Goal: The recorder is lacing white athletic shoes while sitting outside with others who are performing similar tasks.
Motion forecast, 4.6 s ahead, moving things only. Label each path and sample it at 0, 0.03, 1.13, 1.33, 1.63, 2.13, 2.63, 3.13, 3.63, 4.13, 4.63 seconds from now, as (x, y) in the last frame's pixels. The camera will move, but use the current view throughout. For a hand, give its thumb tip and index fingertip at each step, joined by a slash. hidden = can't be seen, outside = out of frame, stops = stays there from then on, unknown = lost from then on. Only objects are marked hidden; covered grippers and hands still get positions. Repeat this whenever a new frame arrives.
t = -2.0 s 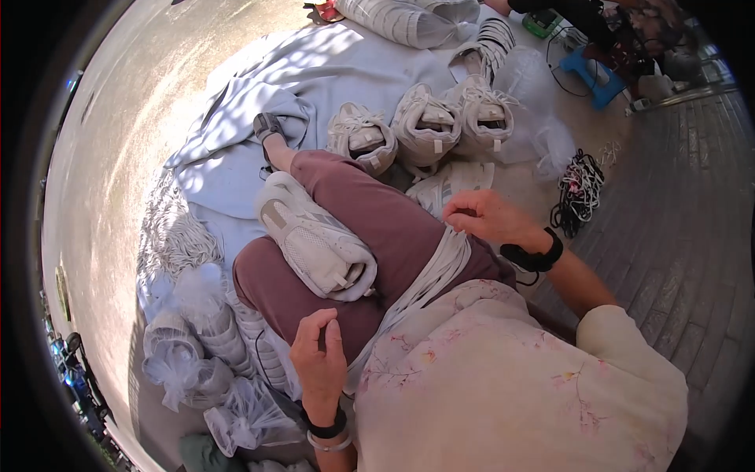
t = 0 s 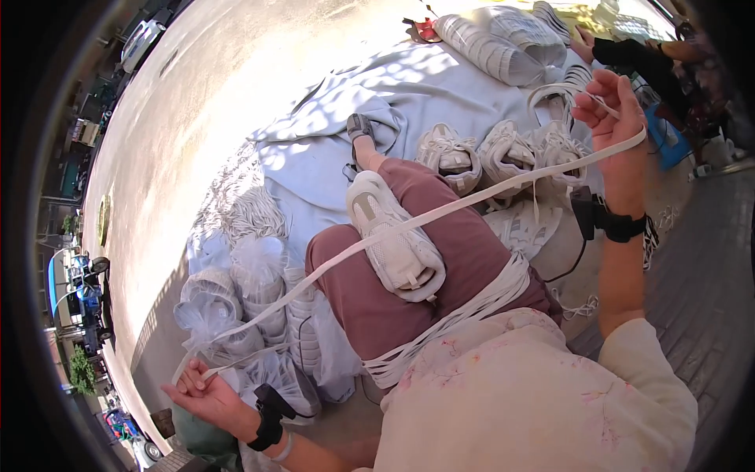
flat white shoelace: (407, 224) (399, 213) (431, 281) (435, 279) (433, 278) (413, 282) (416, 277) stops
left hand: (168, 384)/(193, 396) (167, 382)/(194, 392) (391, 249)/(375, 246) (389, 248)/(376, 246) (389, 249)/(379, 248) (349, 260)/(348, 258) (363, 254)/(355, 252) (324, 272)/(327, 269) (379, 247)/(373, 247) (362, 229)/(358, 230) (376, 236)/(372, 244)
right hand: (626, 82)/(596, 74) (619, 84)/(585, 76) (427, 236)/(415, 218) (406, 238)/(400, 225) (403, 235)/(405, 230) (424, 208)/(427, 214) (430, 234)/(428, 223) (436, 230)/(435, 225) (423, 222)/(423, 217) (389, 222)/(390, 220) (390, 221)/(395, 221)

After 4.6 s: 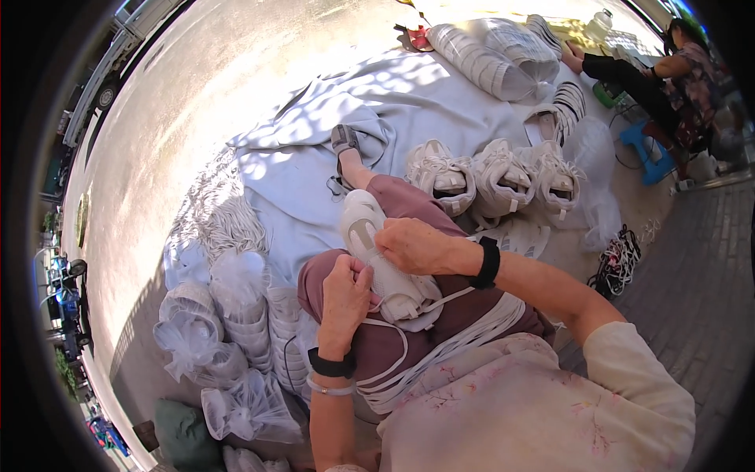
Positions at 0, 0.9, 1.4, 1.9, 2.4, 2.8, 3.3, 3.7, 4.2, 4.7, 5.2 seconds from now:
white athletic shoe upper: (387, 264) (390, 265) (393, 272) (400, 264) (406, 260) stops
flat white shoelace: (418, 309) (415, 310) (417, 310) (417, 313) (389, 305) (377, 277) (404, 225) (407, 224) (413, 229) (366, 262) (358, 255)
left hand: (370, 267)/(365, 274) (365, 264)/(359, 262) (364, 266)/(359, 264) (364, 268)/(362, 264) (344, 278)/(344, 276) (329, 288)/(331, 285) (350, 281)/(358, 279) (370, 294)/(372, 294) (372, 308)/(371, 299) outside/(165, 469) unknown
right hand: (384, 250)/(388, 249) (386, 256)/(391, 253) (377, 257)/(374, 251) (397, 250)/(393, 241) (365, 275)/(363, 271) (373, 364)/(366, 363) (366, 291)/(357, 278) (374, 287)/(366, 279) (372, 296)/(365, 288) (439, 259)/(435, 257) (433, 243)/(427, 237)

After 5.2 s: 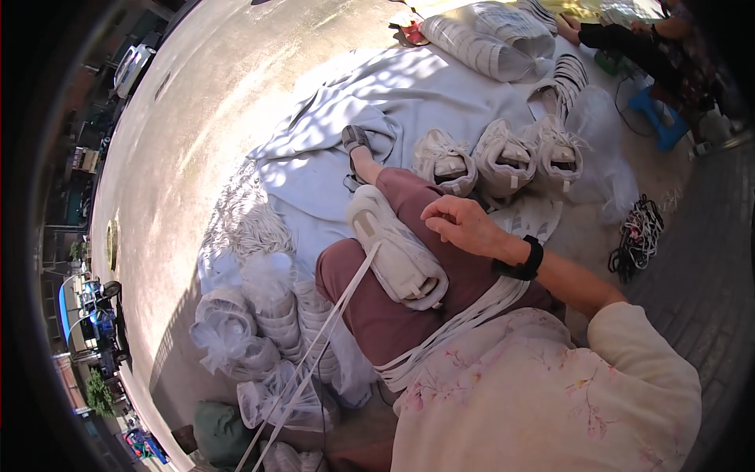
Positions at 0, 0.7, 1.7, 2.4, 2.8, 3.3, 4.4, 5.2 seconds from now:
flat white shoelace: (376, 247) (359, 239) (360, 240) (378, 236) (379, 237) (380, 239) (387, 242) (384, 245)
left hand: outside (390, 277)/(393, 275) (223, 409)/(211, 402) (364, 268)/(361, 261) (357, 258)/(352, 257) (392, 285)/(371, 276) (365, 273)/(363, 260) (359, 254)/(355, 247)
right hand: (428, 224)/(424, 220) (395, 276)/(383, 259) (649, 115)/(640, 93) (399, 242)/(400, 229) (398, 236)/(402, 226) (414, 257)/(411, 245) (420, 234)/(411, 222) (410, 225)/(409, 224)

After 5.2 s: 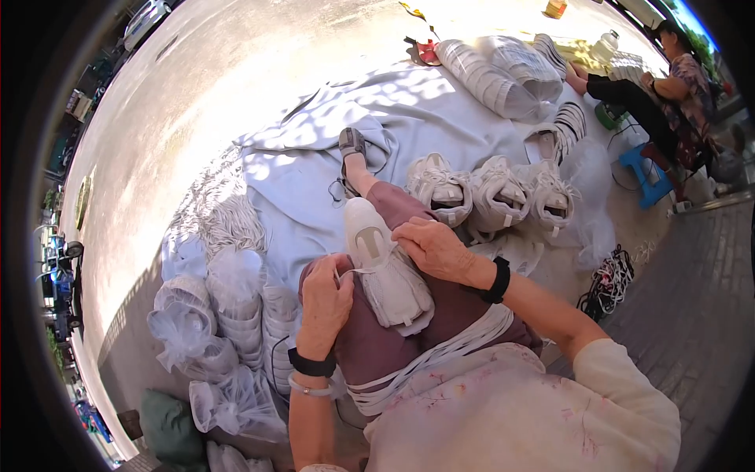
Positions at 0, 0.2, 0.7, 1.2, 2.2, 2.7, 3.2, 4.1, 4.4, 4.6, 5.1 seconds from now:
white athletic shoe upper: (387, 267) (386, 266) (386, 268) (385, 268) (381, 268) (358, 232) (370, 216) (373, 223) (367, 223) (366, 224) (372, 220)
flat white shoelace: (375, 264) (374, 264) (377, 264) (376, 264) (371, 268) (412, 233) (418, 225) (418, 226) (412, 226) stops
left hand: (347, 269)/(344, 261) (336, 287)/(335, 273) (349, 291)/(350, 287) (351, 278)/(350, 273) (353, 269)/(352, 271) (344, 271)/(336, 277) (348, 262)/(345, 270) (372, 275)/(353, 271) (368, 267)/(356, 270) (366, 261)/(353, 268) (375, 267)/(358, 270)
right hand: (405, 247)/(403, 247) (413, 254)/(407, 251) (404, 253)/(402, 251) (401, 258)/(403, 255) (395, 255)/(400, 253) (369, 267)/(373, 259) (373, 251)/(378, 249) (375, 272)/(383, 257) (373, 270)/(378, 257) (372, 274)/(374, 261) (370, 272)/(371, 265)

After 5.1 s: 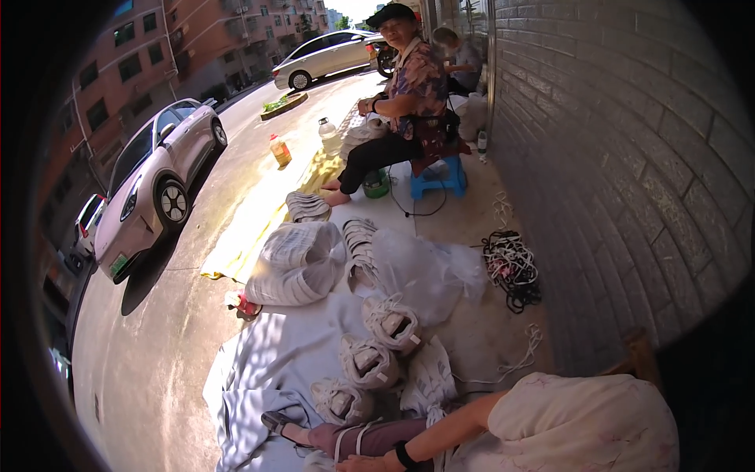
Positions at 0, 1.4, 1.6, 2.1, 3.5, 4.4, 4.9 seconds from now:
white athletic shoe upper: (321, 464) (341, 470) (325, 469) outside outside outside outside

